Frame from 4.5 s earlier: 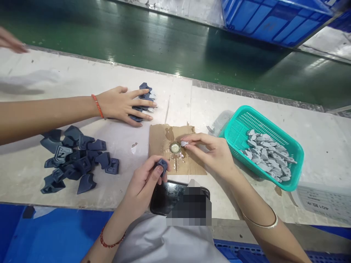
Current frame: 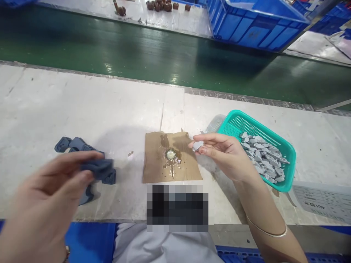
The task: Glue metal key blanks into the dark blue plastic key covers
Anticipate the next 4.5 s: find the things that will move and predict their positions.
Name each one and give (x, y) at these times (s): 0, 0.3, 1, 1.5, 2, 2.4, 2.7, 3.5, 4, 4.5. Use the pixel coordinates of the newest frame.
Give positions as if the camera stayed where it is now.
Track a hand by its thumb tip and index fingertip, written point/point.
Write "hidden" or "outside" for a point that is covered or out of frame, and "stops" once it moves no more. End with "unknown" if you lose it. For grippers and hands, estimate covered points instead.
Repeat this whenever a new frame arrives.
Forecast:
dark blue plastic key cover: (98, 168) (151, 170) (149, 169) (150, 168) (150, 171) (156, 178) (161, 186) (165, 188) (162, 193) outside
silver-gray key blank: (197, 145) (184, 149) (177, 153) (175, 153) (178, 151) (180, 161) (171, 176) (171, 183) (175, 192) (11, 153)
left hand: (111, 167)/(103, 159) (152, 168)/(150, 161) (155, 169)/(156, 165) (158, 170)/(155, 164) (159, 170)/(156, 166) (159, 178)/(169, 183) (163, 188)/(171, 198) (168, 187)/(173, 200) (172, 188)/(166, 207) (28, 159)/(27, 154)
right hand: (195, 149)/(194, 138) (182, 153)/(181, 146) (177, 156)/(177, 152) (176, 155)/(173, 154) (177, 152)/(177, 150) (180, 163)/(181, 157) (173, 177)/(173, 174) (175, 185)/(170, 184) (177, 195)/(177, 198) (237, 135)/(234, 129)

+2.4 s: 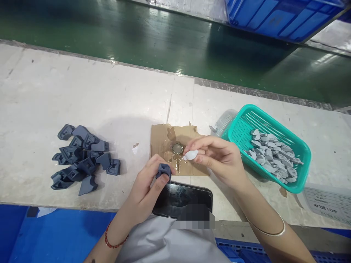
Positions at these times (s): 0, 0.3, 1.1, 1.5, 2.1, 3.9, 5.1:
dark blue plastic key cover: (164, 172) (170, 180) (173, 183) (172, 187) outside (15, 136) (15, 136)
silver-gray key blank: (191, 155) (183, 170) (182, 178) (185, 187) (16, 135) (31, 127) (31, 127)
dark blue plastic key cover: hidden hidden hidden hidden hidden (112, 161) (156, 168)
silver-gray key blank: hidden hidden hidden hidden hidden (246, 132) (185, 143)
left hand: (166, 172)/(176, 178) (171, 182)/(178, 192) (176, 181)/(179, 195) (182, 183)/(173, 201) (29, 145)/(28, 140) (119, 162)/(112, 153) (158, 167)/(158, 162)
right hand: (191, 157)/(192, 151) (183, 172)/(183, 169) (184, 180)/(179, 179) (185, 191)/(185, 193) (251, 131)/(247, 125) (253, 126)/(242, 130) (184, 143)/(182, 143)

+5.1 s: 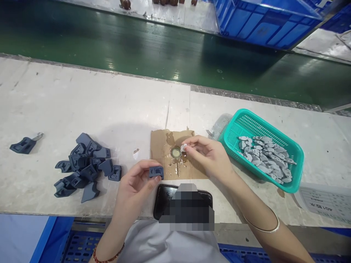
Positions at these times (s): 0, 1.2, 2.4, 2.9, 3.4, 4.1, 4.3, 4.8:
dark blue plastic key cover: (156, 172) (162, 171) (166, 175) (48, 155) (29, 144) (38, 143) stops
silver-gray key blank: (184, 148) (182, 156) (176, 171) (66, 145) (46, 134) (51, 135) stops
silver-gray key blank: hidden hidden hidden hidden hidden (230, 133) (212, 145) (198, 142)
left hand: (159, 172)/(158, 167) (165, 170)/(171, 174) (170, 174)/(174, 178) (65, 152)/(56, 141) (43, 139)/(37, 136) (89, 160)/(87, 144) (48, 154)/(53, 141) (22, 146)/(9, 139)
right hand: (183, 148)/(181, 147) (184, 152)/(184, 154) (173, 172)/(180, 174) (248, 130)/(242, 128) (243, 140)/(242, 141) (232, 130)/(218, 126) (212, 140)/(202, 143) (199, 141)/(195, 139)

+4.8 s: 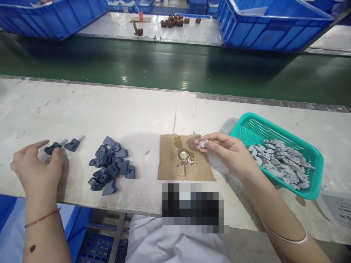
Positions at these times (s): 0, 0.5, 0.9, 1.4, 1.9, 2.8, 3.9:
dark blue plastic key cover: hidden hidden (107, 142) (140, 154) (168, 166) (171, 168) (62, 143)
silver-gray key blank: (203, 144) (194, 148) (188, 153) (186, 154) (191, 153) (176, 163) (71, 136)
left hand: (63, 146)/(54, 142) (112, 141)/(111, 134) (113, 141)/(109, 139) (146, 158)/(139, 152) (173, 169)/(165, 169) (175, 172)/(170, 175) (72, 144)/(64, 140)
right hand: (204, 142)/(201, 141) (194, 148)/(192, 146) (190, 152)/(184, 152) (188, 155)/(183, 156) (191, 150)/(190, 149) (172, 166)/(180, 168) (252, 149)/(247, 150)

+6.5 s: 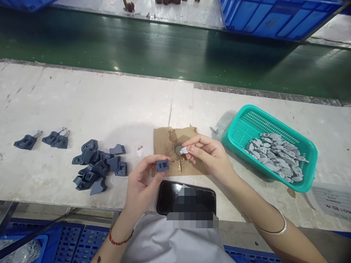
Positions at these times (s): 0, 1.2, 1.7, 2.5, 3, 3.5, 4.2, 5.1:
dark blue plastic key cover: (162, 166) (165, 167) (167, 166) (166, 175) (100, 168) (45, 162) stops
silver-gray key blank: (184, 150) (174, 165) (173, 167) (175, 170) (128, 163) (58, 153) stops
dark blue plastic key cover: hidden hidden hidden hidden hidden hidden (106, 144) (128, 148)
silver-gray key blank: hidden hidden hidden hidden hidden (246, 140) (244, 124) (198, 141)
left hand: (165, 168)/(168, 161) (169, 168)/(165, 164) (172, 168)/(168, 163) (175, 174)/(174, 174) unknown
right hand: (185, 147)/(183, 148) (178, 165)/(176, 164) (175, 167)/(173, 169) (176, 173)/(175, 178) (257, 139)/(256, 139) (247, 140)/(245, 141) (242, 126)/(240, 126) (198, 138)/(197, 142)

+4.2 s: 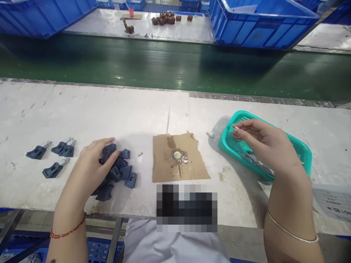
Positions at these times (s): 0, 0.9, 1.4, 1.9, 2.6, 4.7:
dark blue plastic key cover: (109, 151) (129, 155) (159, 169) (161, 170) (164, 170) hidden
silver-gray key blank: (236, 129) (193, 146) (181, 154) (175, 155) (174, 163) hidden
left hand: (118, 148)/(115, 139) (125, 149)/(130, 148) (163, 166)/(164, 162) (168, 172)/(163, 168) (171, 170)/(163, 173) unknown
right hand: (234, 131)/(233, 131) (192, 144)/(193, 148) (180, 152)/(183, 156) (177, 155)/(180, 161) (173, 155)/(182, 165) (255, 147)/(251, 147)

